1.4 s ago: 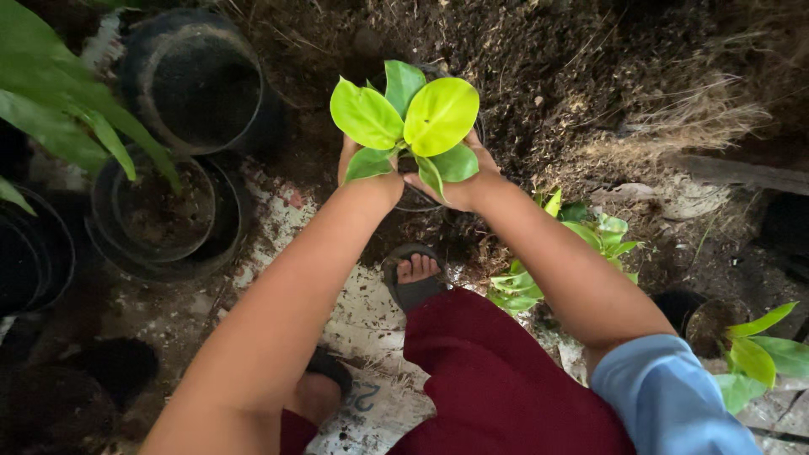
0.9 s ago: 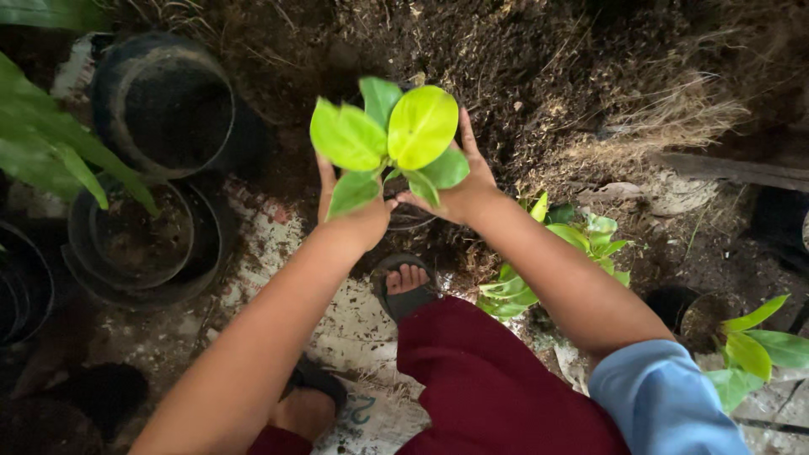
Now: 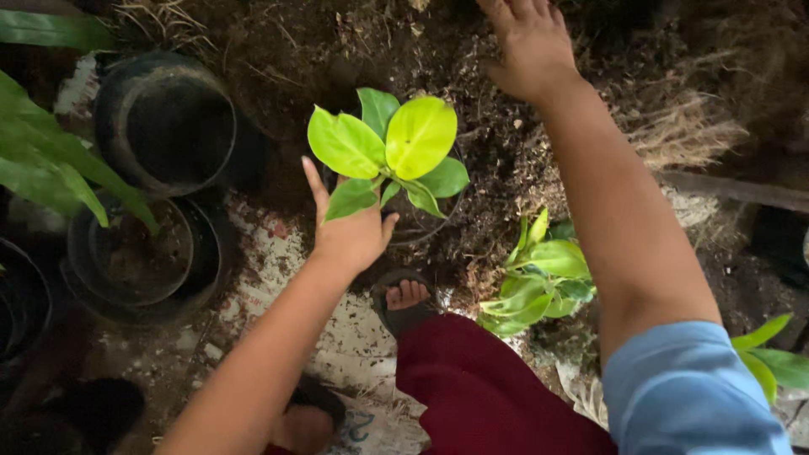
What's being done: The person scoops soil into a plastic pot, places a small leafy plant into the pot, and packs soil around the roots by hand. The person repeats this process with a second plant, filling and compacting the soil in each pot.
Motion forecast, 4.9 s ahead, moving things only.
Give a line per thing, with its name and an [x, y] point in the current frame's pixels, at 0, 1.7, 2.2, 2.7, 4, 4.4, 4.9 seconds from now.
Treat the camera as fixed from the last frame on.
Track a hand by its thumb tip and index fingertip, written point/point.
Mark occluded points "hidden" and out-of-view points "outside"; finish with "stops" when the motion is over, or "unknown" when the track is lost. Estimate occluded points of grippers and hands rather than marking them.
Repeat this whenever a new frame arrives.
left hand: [396, 218]/[376, 167] [393, 226]/[374, 179] stops

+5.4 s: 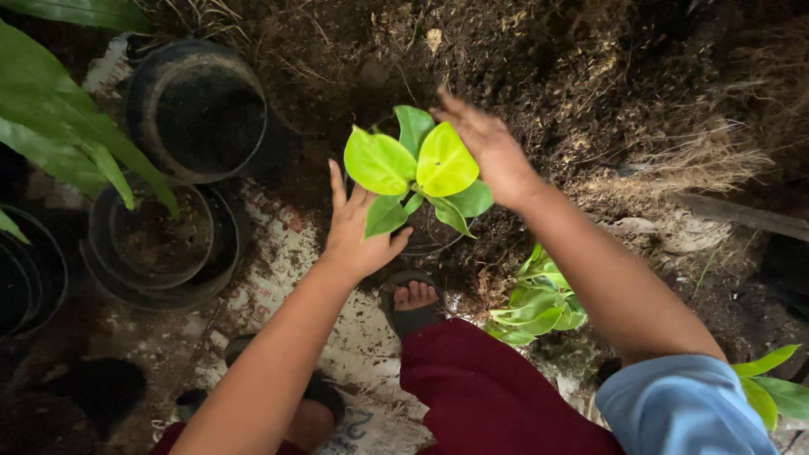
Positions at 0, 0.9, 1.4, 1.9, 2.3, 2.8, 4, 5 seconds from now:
plastic pot with lime-green leafy plant: [413, 181] [413, 181] [413, 181] [413, 181] [413, 181] [395, 184] [355, 167] [356, 167]
left hand: [408, 234]/[406, 190] [408, 228]/[408, 174] [418, 212]/[409, 161] [420, 210]/[408, 158] [409, 239]/[386, 186] [382, 245]/[340, 212] [298, 206]/[302, 186] [302, 201]/[304, 183]
right hand: [446, 143]/[432, 105] [432, 201]/[413, 152] [427, 210]/[419, 175] [421, 222]/[420, 176] [472, 169]/[473, 129] [472, 180]/[468, 170] [432, 226]/[432, 180] [445, 263]/[430, 222]

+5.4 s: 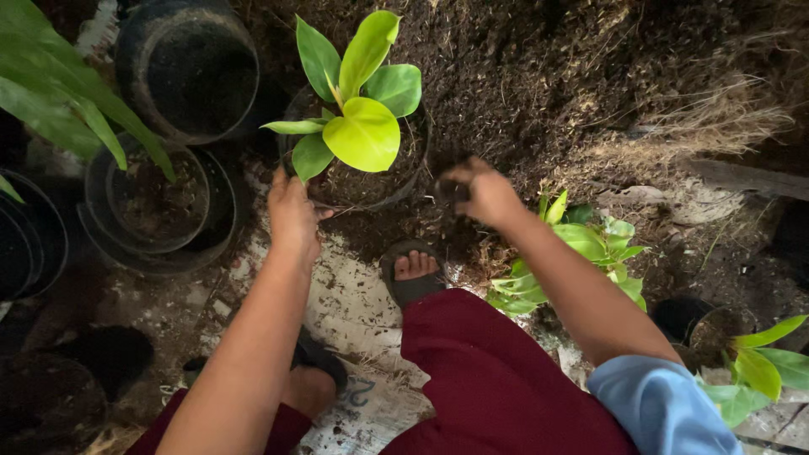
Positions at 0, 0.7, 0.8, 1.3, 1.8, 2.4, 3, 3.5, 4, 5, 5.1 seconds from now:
plastic pot with lime-green leafy plant: [353, 134] [365, 146] [366, 148] [378, 140] [377, 144] [376, 148] [377, 146] [378, 145] [380, 141] [385, 152] [387, 152]
left hand: [301, 169]/[303, 152] [318, 188]/[308, 164] [320, 192]/[307, 165] [334, 187]/[311, 152] [330, 188]/[318, 156] [327, 190]/[307, 160] [326, 188]/[308, 161] [327, 189]/[308, 157] [332, 192]/[306, 164] [345, 195]/[325, 171] [346, 196]/[323, 171]
right hand: [464, 207]/[442, 177] [401, 160]/[399, 86] [401, 168]/[391, 110] [381, 197]/[373, 138] [437, 220]/[439, 186] [462, 194]/[447, 178] [508, 186]/[488, 137] [463, 179]/[462, 116] [497, 159]/[487, 118] [425, 196]/[414, 183] [436, 183]/[426, 166]

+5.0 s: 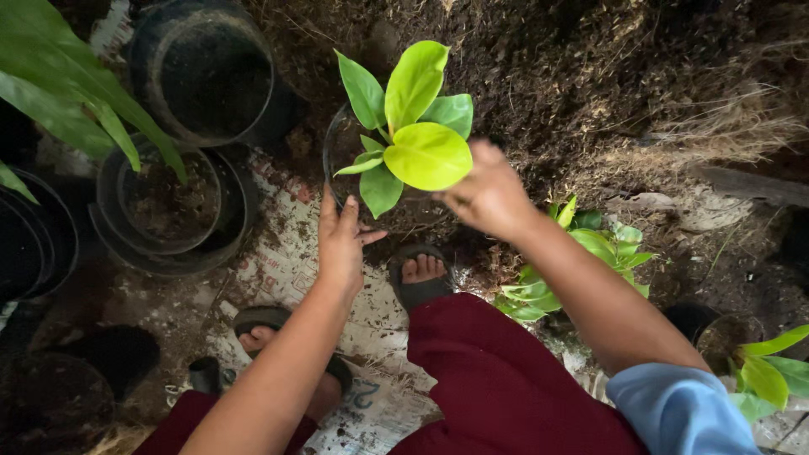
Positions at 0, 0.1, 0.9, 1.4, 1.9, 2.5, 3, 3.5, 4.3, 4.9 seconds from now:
plastic pot with lime-green leafy plant: [399, 157] [401, 157] [387, 168] stops
left hand: [356, 198]/[336, 173] [356, 199]/[333, 173] [356, 201]/[321, 159] [405, 206]/[368, 147] [409, 198]/[371, 143] [417, 203]/[375, 137] [402, 217]/[371, 162] [398, 222]/[368, 167] [396, 198]/[358, 133] [408, 199]/[394, 144]
right hand: [436, 200]/[426, 187] [447, 187]/[438, 171] [426, 192]/[407, 143] [424, 196]/[406, 148] [418, 210]/[401, 154] [445, 173]/[417, 148] [403, 47]/[371, 24] [379, 48]/outside [439, 71]/[414, 31] [402, 131]/[374, 122]

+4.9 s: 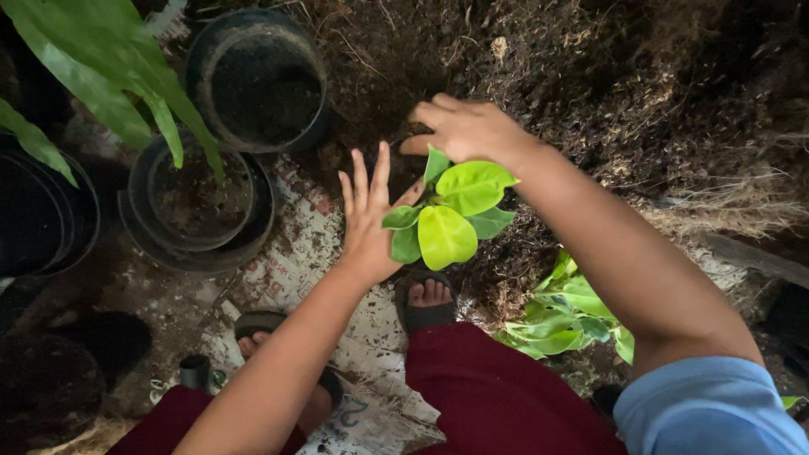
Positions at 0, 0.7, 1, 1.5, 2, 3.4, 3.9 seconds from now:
left hand: [434, 231]/[429, 176] [430, 233]/[424, 181] [429, 228]/[370, 172] [429, 221]/[406, 163] [427, 215]/[405, 157] [423, 221]/[409, 169] [423, 207]/[413, 157]
right hand: [437, 165]/[411, 152] [428, 167]/[387, 153] [407, 163]/[375, 163] [442, 153]/[430, 154] [491, 174]/[470, 140] [432, 229]/[437, 168] [432, 224]/[432, 167]

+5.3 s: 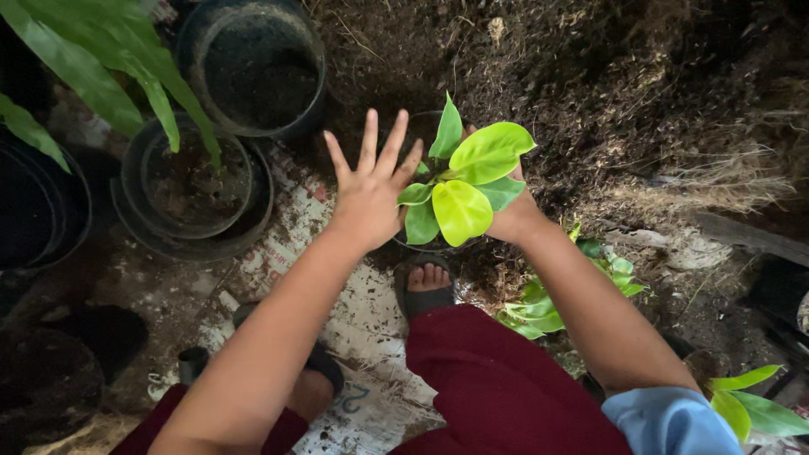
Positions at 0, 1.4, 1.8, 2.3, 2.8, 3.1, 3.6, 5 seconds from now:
plastic pot with lime-green leafy plant: [442, 181] [432, 214] [460, 258] [476, 299] [467, 240] [476, 237] [487, 238] [454, 218]
left hand: [407, 200]/[417, 145] [377, 233]/[340, 182] [371, 225]/[380, 198] [396, 274]/[416, 252] [423, 263]/[383, 214] [431, 264]/[393, 216] [437, 268]/[405, 219] [407, 255]/[408, 228]
right hand: [448, 205]/[446, 152] [479, 209]/[472, 191] [514, 201]/[492, 198] [537, 190]/[515, 189] [490, 318]/[472, 296] [478, 286]/[465, 247] [463, 268]/[465, 213] [455, 302]/[454, 270]

